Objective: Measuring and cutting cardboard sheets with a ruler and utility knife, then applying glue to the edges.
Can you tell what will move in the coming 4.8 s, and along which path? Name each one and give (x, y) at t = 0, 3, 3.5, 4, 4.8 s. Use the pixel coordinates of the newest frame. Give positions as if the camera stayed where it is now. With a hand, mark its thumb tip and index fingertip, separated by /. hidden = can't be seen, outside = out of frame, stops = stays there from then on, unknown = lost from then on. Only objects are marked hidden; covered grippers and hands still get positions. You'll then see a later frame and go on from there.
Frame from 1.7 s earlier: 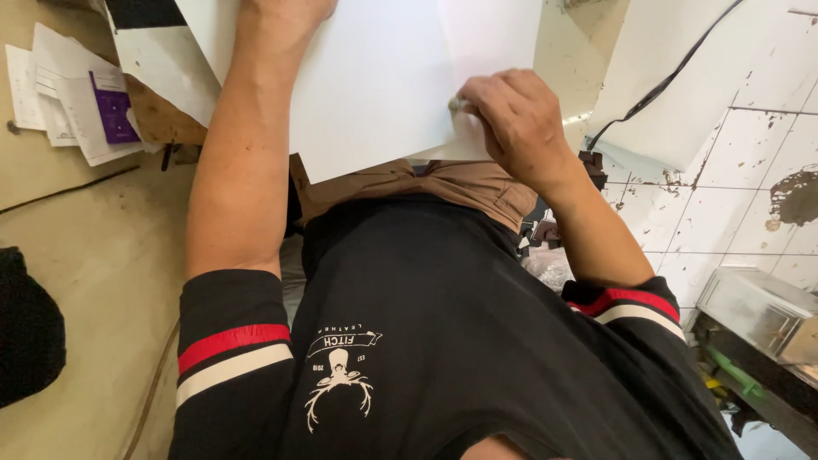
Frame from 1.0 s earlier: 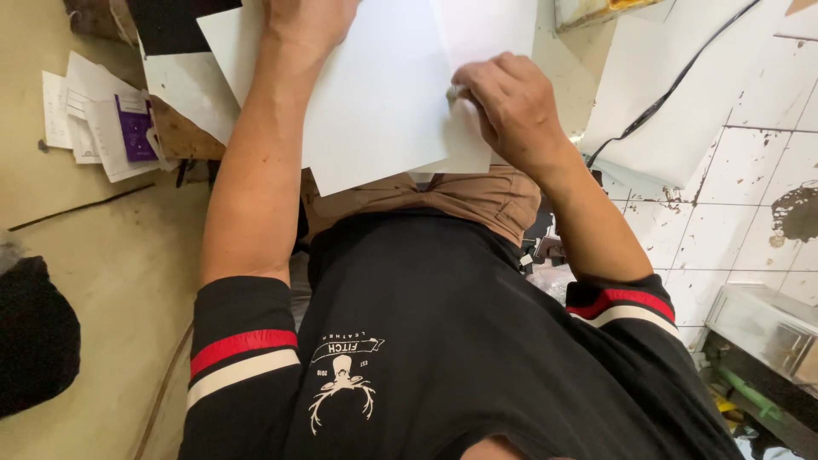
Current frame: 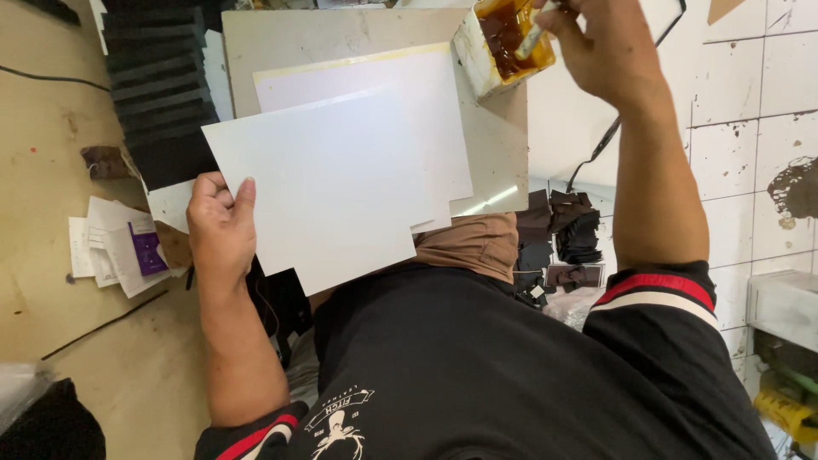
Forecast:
small glue applicator stick: (534, 34) (413, 178) (398, 150) (493, 143) (507, 113)
right hand: (548, 14)/(555, 18) (411, 177)/(418, 174) (401, 143)/(399, 144) (501, 134)/(503, 133) (521, 99)/(521, 99)

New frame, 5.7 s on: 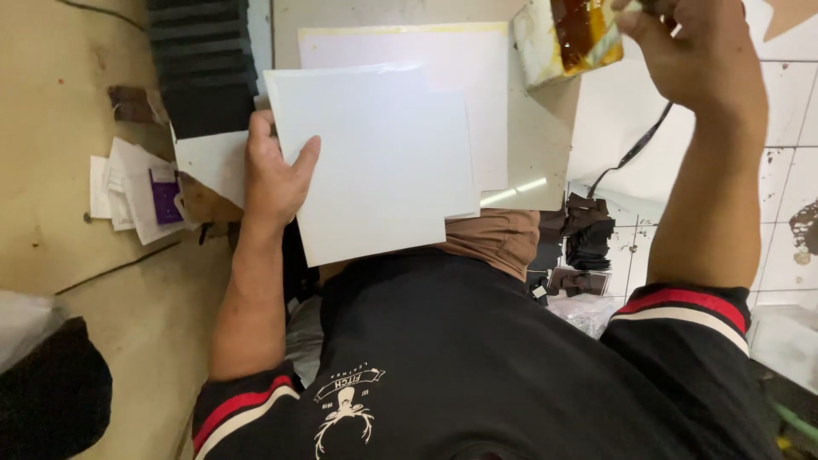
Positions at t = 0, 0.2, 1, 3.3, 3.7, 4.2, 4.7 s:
white notched cardboard sheet: (371, 162) (366, 161) (367, 156) (339, 133) (353, 144) (355, 142) (359, 152)
small glue applicator stick: (610, 38) (524, 110) (431, 93) (491, 127) (461, 71) (459, 107) (468, 182)
left hand: (314, 137)/(289, 120) (323, 142)/(289, 121) (322, 142)/(288, 122) (287, 76)/(251, 40) (303, 126)/(281, 96) (305, 123)/(281, 96) (308, 125)/(283, 89)
right hand: (630, 17)/(655, 28) (540, 93)/(541, 81) (439, 76)/(436, 74) (505, 118)/(498, 112) (472, 58)/(469, 57) (471, 96)/(463, 94) (473, 174)/(471, 170)

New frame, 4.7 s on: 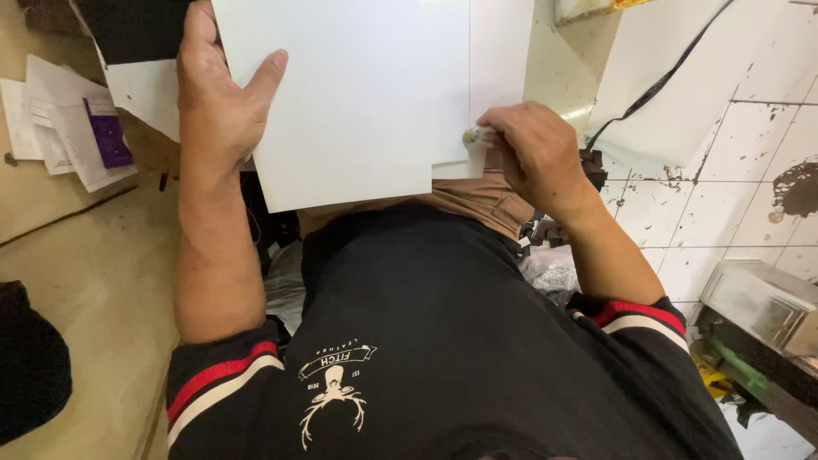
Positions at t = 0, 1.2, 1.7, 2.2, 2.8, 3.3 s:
white notched cardboard sheet: (348, 89) (355, 95) (340, 82) (364, 102) stops
small glue applicator stick: (479, 135) (473, 158) outside outside outside (463, 34)
left hand: (281, 49)/outside (287, 51)/outside (306, 162)/(252, 128) (344, 186)/(299, 156) (346, 188)/(308, 160) (343, 186)/(306, 160)
right hand: (487, 126)/(485, 120) (473, 155)/(475, 152) outside unknown

